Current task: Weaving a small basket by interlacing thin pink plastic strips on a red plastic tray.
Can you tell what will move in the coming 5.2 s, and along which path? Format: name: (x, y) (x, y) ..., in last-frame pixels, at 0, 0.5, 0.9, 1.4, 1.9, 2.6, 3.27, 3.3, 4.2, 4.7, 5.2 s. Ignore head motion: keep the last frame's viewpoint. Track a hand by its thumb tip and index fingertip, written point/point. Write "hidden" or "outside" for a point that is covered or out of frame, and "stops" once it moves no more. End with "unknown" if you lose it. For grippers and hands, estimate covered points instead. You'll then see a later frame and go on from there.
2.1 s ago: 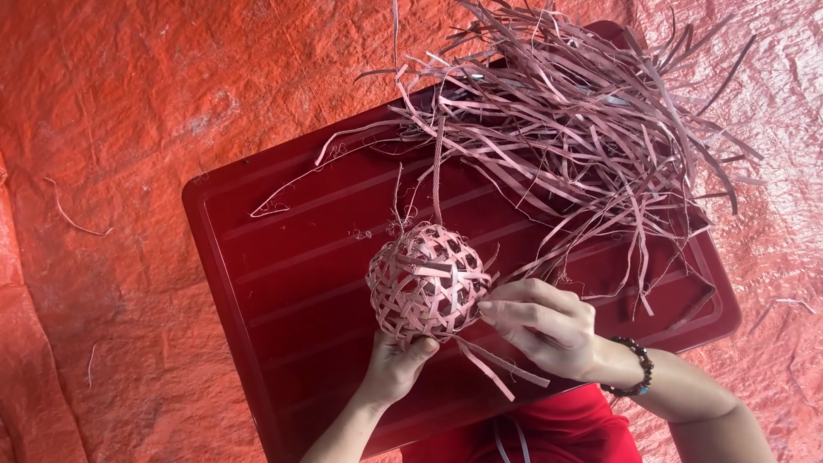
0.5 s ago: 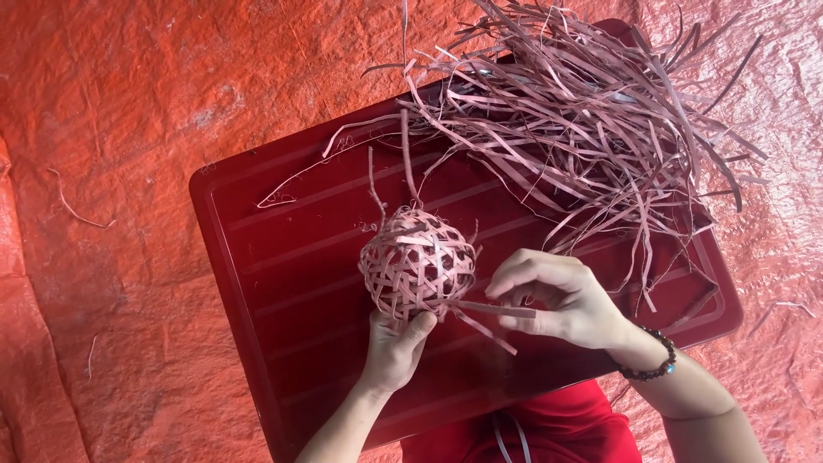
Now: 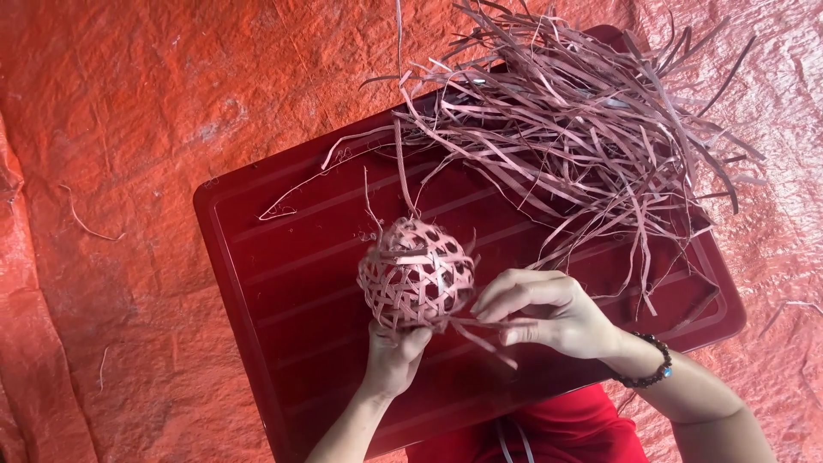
small pink woven basket: (415, 275) (433, 289) (433, 287) (435, 297) (439, 297) (432, 293) (439, 299) (439, 299) (430, 294) stops
left hand: (432, 328)/(429, 296) (455, 348)/(449, 302) (457, 342)/(445, 294) (458, 355)/(454, 301) (459, 355)/(459, 311) (443, 348)/(445, 293) (435, 335)/(447, 290) (434, 335)/(447, 290) (446, 345)/(452, 309) (442, 344)/(445, 316) (444, 344)/(448, 310)
right hand: (503, 343)/(486, 325) (507, 315)/(510, 300) (494, 314)/(511, 294) (490, 319)/(508, 310) (491, 324)/(504, 320) (484, 342)/(491, 306) (481, 324)/(490, 300) (483, 325)/(492, 303) (490, 355)/(491, 341) (500, 344)/(486, 339) (492, 339)/(495, 306)

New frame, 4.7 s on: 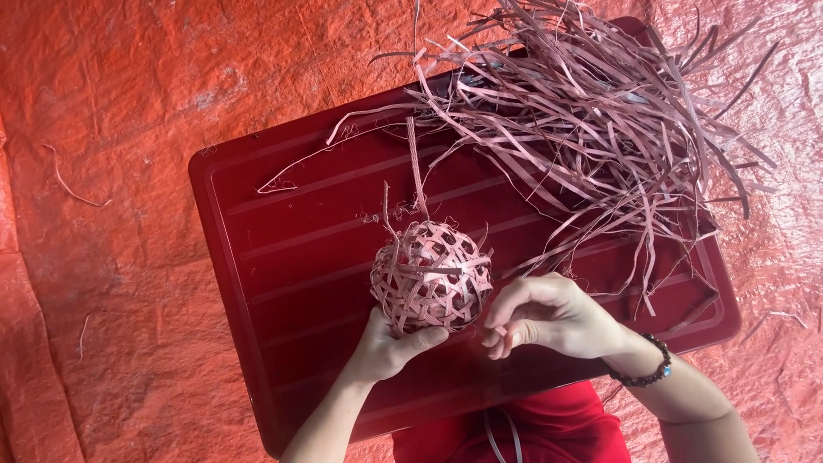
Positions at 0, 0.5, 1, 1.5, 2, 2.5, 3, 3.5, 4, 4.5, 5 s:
small pink woven basket: (431, 278) (431, 278) (432, 277) (433, 274) (429, 275) (425, 268) (431, 268) (443, 278) (440, 277) (436, 268) (449, 300)
left hand: (446, 332)/(449, 303) (448, 331)/(453, 297) (448, 331)/(452, 301) (449, 328)/(452, 298) (454, 328)/(454, 296) (445, 319)/(440, 284) (455, 314)/(449, 280) (458, 325)/(456, 291) (450, 319)/(449, 284) (440, 320)/(435, 271) (452, 363)/(463, 314)
right hand: (510, 335)/(495, 329) (499, 330)/(503, 297) (488, 322)/(498, 302) (482, 323)/(490, 295) (481, 315)/(497, 290) (480, 307)/(493, 282) (469, 302)/(475, 282) (480, 303)/(480, 297) (495, 288)/(494, 282) (505, 293)/(509, 272) (500, 306)/(494, 298)

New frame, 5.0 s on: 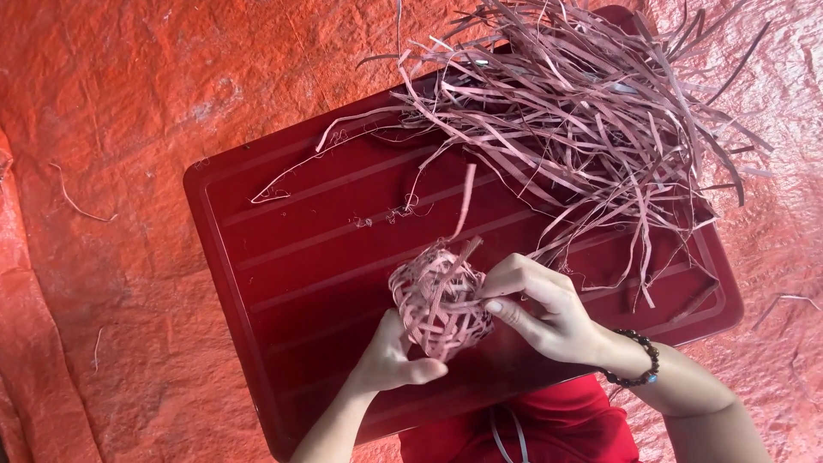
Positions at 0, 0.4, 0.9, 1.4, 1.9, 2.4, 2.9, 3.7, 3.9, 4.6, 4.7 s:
small pink woven basket: (440, 301) (432, 290) (415, 286) (412, 290) (416, 296) (419, 290) (413, 278) (422, 274) (419, 281) (427, 289) (427, 298)
left hand: (446, 364)/(457, 314) (434, 332)/(450, 281) (443, 344)/(435, 293) (450, 349)/(440, 298) (452, 353)/(438, 301) (451, 352)/(432, 300) (442, 327)/(447, 305) (453, 332)/(451, 305) (451, 336)/(443, 302) (444, 369)/(422, 289) (422, 357)/(428, 302)
right hand: (490, 306)/(483, 298) (492, 314)/(487, 305) (491, 315)/(485, 317) (483, 333)/(493, 331) (480, 325)/(491, 327) (480, 338)/(492, 297) (488, 336)/(487, 303) (511, 325)/(485, 322) (508, 325)/(501, 305) (501, 308)/(510, 281) (495, 312)/(505, 286)

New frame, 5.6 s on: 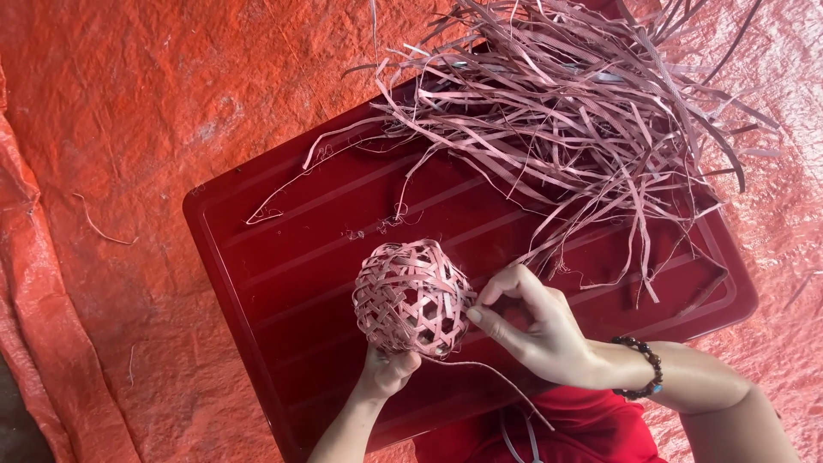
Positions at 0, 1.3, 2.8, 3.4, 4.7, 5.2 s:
left hand: (418, 354)/(411, 294) (362, 325)/(406, 285) (414, 331)/(405, 267) (394, 320)/(409, 274) (414, 334)/(424, 273) (420, 347)/(413, 326)
right hand: (474, 314)/(488, 303) (466, 332)/(464, 331) (464, 306)/(474, 285) (467, 306)/(472, 286) (513, 290)/(487, 297) (509, 318)/(510, 344)

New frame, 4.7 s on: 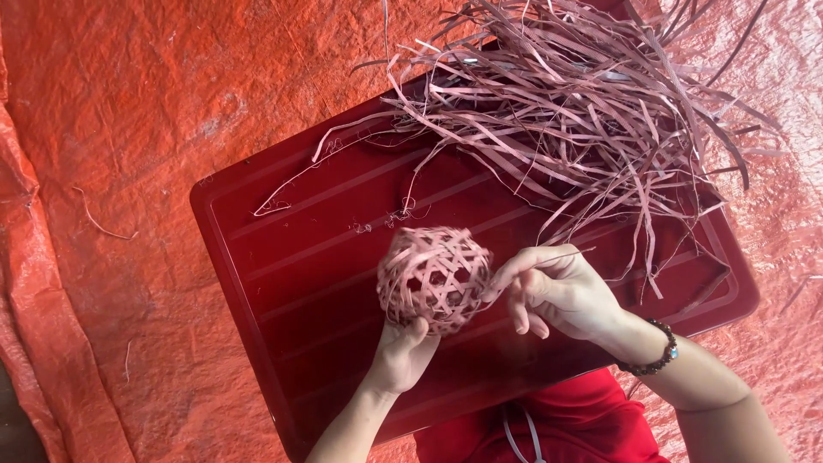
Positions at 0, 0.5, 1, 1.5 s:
small pink woven basket: (433, 280) (429, 281) (417, 273) (413, 275)
left hand: (426, 321)/(434, 264) (427, 339)/(422, 317) (415, 329)/(399, 291) (409, 331)/(404, 312)
right hand: (526, 278)/(498, 286) (523, 305)/(523, 331) (505, 308)/(513, 333) (510, 332)/(502, 348)

